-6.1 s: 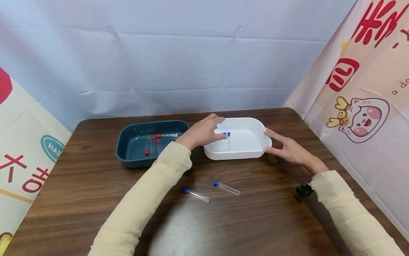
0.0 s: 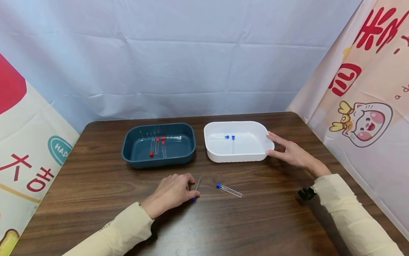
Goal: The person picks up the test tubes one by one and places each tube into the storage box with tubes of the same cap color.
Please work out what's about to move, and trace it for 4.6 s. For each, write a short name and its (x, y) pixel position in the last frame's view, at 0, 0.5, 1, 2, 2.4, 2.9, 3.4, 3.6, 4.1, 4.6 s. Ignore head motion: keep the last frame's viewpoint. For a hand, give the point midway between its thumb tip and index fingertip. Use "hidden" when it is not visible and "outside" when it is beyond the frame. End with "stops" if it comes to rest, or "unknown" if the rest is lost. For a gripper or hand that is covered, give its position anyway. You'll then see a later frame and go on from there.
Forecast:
clear test tube with blue cap: (197, 188) (198, 189) (198, 189) (200, 190) (200, 188) (204, 184) (211, 176) (214, 173) (222, 160) (227, 146)
left hand: (201, 189) (205, 185) (207, 188) (207, 190) (208, 189) (211, 185) (218, 178) (222, 174) (229, 161) (234, 148)

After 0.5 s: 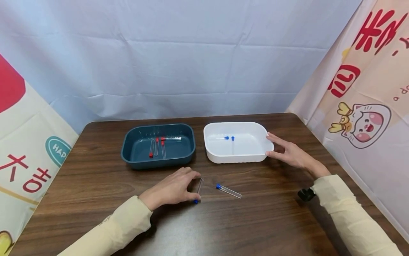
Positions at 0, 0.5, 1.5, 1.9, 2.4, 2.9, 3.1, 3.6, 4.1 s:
clear test tube with blue cap: (199, 190) (199, 190) (200, 191) (200, 189) (204, 185) (211, 177) (214, 174) (222, 161) (226, 147)
left hand: (205, 186) (206, 189) (207, 191) (208, 190) (211, 186) (218, 178) (222, 175) (229, 162) (234, 148)

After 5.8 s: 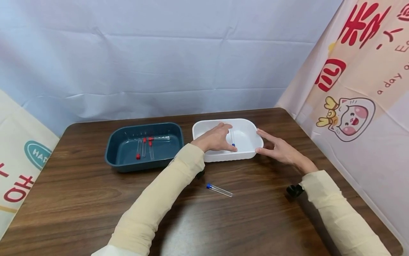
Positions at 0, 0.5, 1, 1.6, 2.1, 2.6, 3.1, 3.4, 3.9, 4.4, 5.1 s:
left hand: (239, 138) (238, 137) (238, 135) (233, 132) (231, 131) (227, 146) (224, 162) (221, 171) (218, 181) (219, 184) (217, 187)

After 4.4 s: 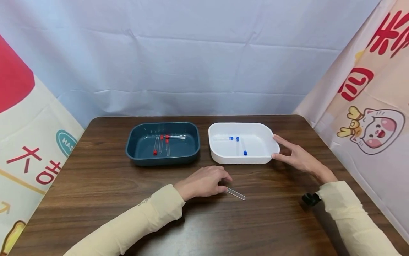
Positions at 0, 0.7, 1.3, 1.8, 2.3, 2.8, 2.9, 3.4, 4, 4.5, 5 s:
clear test tube with blue cap: (233, 192) (234, 192) (228, 186) (225, 188) (225, 187) (226, 188) (226, 188) (227, 187) (227, 187) (226, 185) (233, 170)
left hand: (233, 186) (231, 189) (229, 189) (227, 194) (228, 195) (231, 185) (232, 184) (233, 187) (234, 188) (234, 188) (241, 172)

